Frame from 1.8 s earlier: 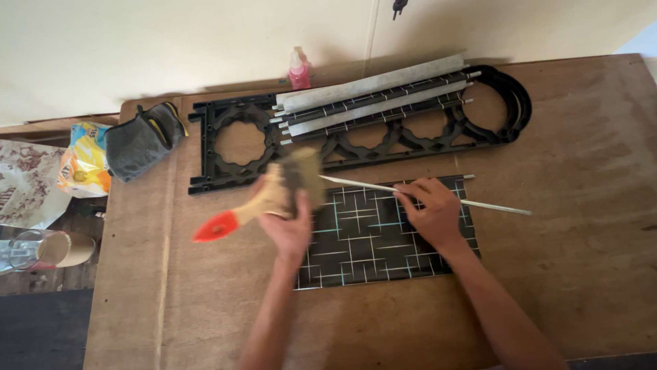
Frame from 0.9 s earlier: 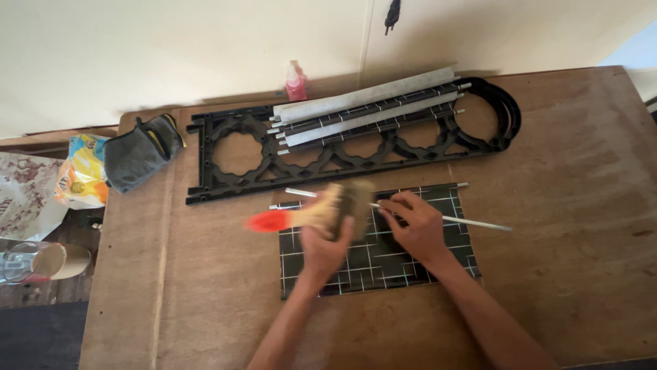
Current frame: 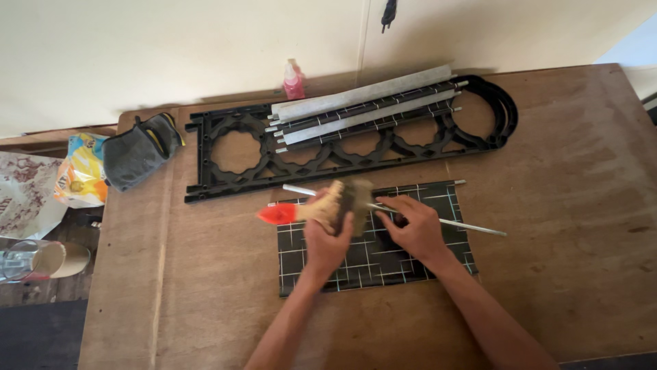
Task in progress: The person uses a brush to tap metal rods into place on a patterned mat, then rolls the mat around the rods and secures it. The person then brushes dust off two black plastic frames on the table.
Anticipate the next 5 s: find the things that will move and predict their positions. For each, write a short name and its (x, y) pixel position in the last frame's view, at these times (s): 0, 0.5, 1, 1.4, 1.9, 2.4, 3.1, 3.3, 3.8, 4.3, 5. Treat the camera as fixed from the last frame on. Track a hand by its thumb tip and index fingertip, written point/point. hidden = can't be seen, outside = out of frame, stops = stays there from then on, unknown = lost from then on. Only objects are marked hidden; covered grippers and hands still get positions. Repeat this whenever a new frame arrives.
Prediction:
paintbrush with red-tipped wooden handle: (323, 209) (269, 207) (272, 198) (330, 213) (256, 205) (299, 205) (302, 203) (252, 198) (314, 208) (332, 219) (333, 214)
left hand: (351, 217)/(332, 194) (301, 201)/(266, 190) (298, 194)/(271, 178) (353, 221)/(334, 198) (288, 200)/(254, 190) (326, 207)/(307, 190) (326, 204)/(303, 185) (281, 194)/(250, 183) (336, 210)/(319, 191) (353, 225)/(337, 202) (350, 221)/(338, 199)

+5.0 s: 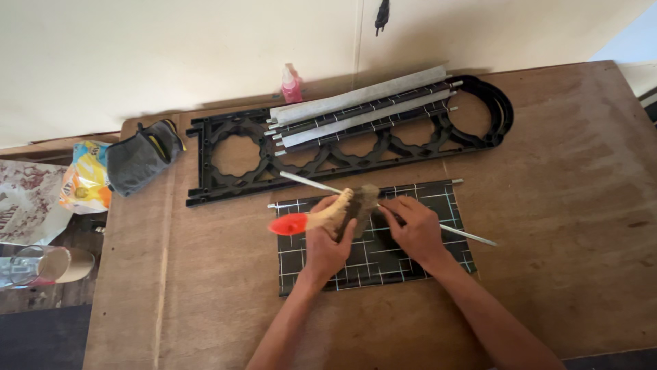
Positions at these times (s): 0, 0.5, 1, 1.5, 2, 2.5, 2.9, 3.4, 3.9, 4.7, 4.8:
paintbrush with red-tipped wooden handle: (332, 215) (245, 205) (293, 203) (336, 219) (271, 209) (279, 204) (317, 217) (253, 203) (309, 206) (286, 197) (262, 200)
left hand: (348, 222)/(336, 200) (276, 197)/(243, 188) (317, 203)/(298, 190) (354, 223)/(344, 204) (300, 203)/(274, 191) (305, 199)/(284, 185) (340, 220)/(324, 199) (280, 196)/(256, 186) (331, 209)/(319, 191) (311, 199)/(298, 194) (289, 197)/(264, 187)

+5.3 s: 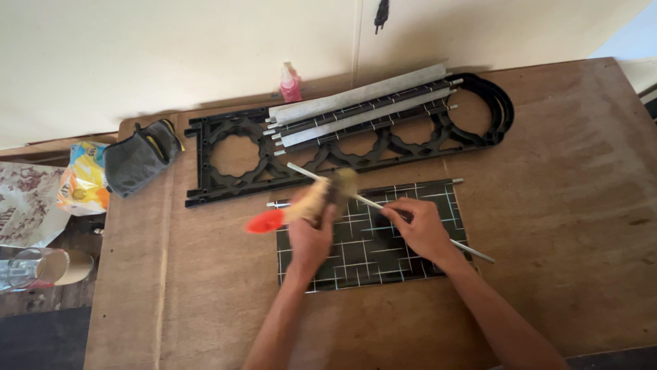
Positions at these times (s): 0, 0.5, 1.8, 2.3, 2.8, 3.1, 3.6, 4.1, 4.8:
paintbrush with red-tipped wooden handle: (310, 202) (259, 198) (302, 206) (322, 208) (317, 208) (326, 211) (280, 203) (320, 212) (311, 215)
thin metal rod: (390, 212) (390, 194) (403, 197) (389, 202) (384, 195) (384, 204) (392, 199) (380, 205) (383, 207)
left hand: (332, 205)/(323, 190) (286, 195)/(265, 189) (330, 203)/(304, 191) (351, 214)/(348, 204) (345, 215)/(339, 205) (352, 219)/(346, 205) (304, 199)/(294, 195) (343, 212)/(333, 199) (332, 206)/(322, 195)
right hand: (386, 212)/(383, 210) (401, 202)/(393, 209) (403, 197)/(397, 193) (393, 206)/(385, 201) (403, 206)/(404, 190) (390, 209)/(389, 198) (397, 203)/(396, 194) (387, 215)/(386, 199) (384, 212)/(385, 203)

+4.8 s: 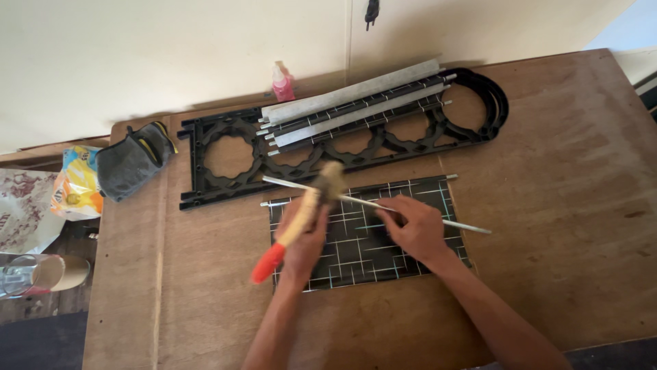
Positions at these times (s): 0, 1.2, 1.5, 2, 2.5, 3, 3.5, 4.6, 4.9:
paintbrush with red-tipped wooden handle: (304, 216) (323, 221) (272, 211) (291, 212) (324, 221) (315, 225) (261, 212) (313, 215) (299, 216)
thin metal rod: (377, 206) (388, 210) (397, 206) (393, 211) (391, 212) (393, 208) (403, 207) stops
left hand: (325, 206)/(315, 196) (346, 217)/(337, 203) (299, 200)/(285, 192) (316, 205)/(305, 198) (347, 219)/(339, 206) (340, 219)/(330, 206) (287, 199)/(272, 192) (339, 214)/(327, 202) (326, 214)/(315, 203)

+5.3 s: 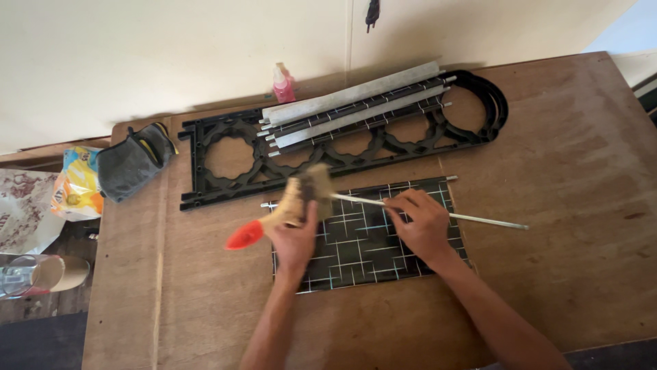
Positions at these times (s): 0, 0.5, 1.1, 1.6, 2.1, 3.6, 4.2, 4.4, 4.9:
paintbrush with red-tipped wooden handle: (288, 207) (328, 220) (322, 228) (295, 219) (278, 211) (301, 222) (245, 211) (290, 220) (289, 219)
thin metal rod: (411, 209) (399, 210) (398, 207) (389, 208) (394, 211) (391, 206) (399, 205) stops
left hand: (314, 203)/(302, 197) (351, 224)/(341, 210) (344, 221)/(334, 206) (323, 209)/(311, 197) (305, 200)/(292, 193) (328, 213)/(317, 201) (271, 198)/(258, 193) (319, 212)/(306, 200) (321, 212)/(308, 202)

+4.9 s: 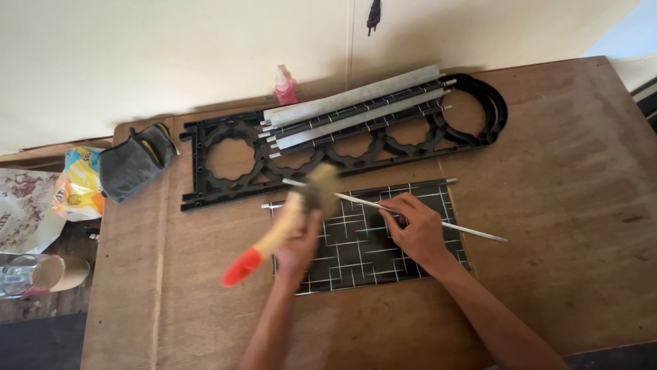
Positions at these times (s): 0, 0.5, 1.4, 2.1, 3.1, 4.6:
paintbrush with red-tipped wooden handle: (288, 221) (286, 213) (230, 185) stops
thin metal rod: (395, 211) (394, 210) (379, 212) (380, 216) (299, 231) (290, 220)
left hand: (321, 214)/(308, 204) (310, 204)/(296, 195) (243, 184)/(244, 200) (287, 208)/(271, 214) (337, 221)/(340, 212) (310, 216)/(313, 201)
right hand: (382, 212)/(382, 202) (383, 211)/(383, 201) (373, 218)/(371, 210) (370, 224)/(365, 215) (372, 222)/(370, 201) (397, 213)/(395, 207)

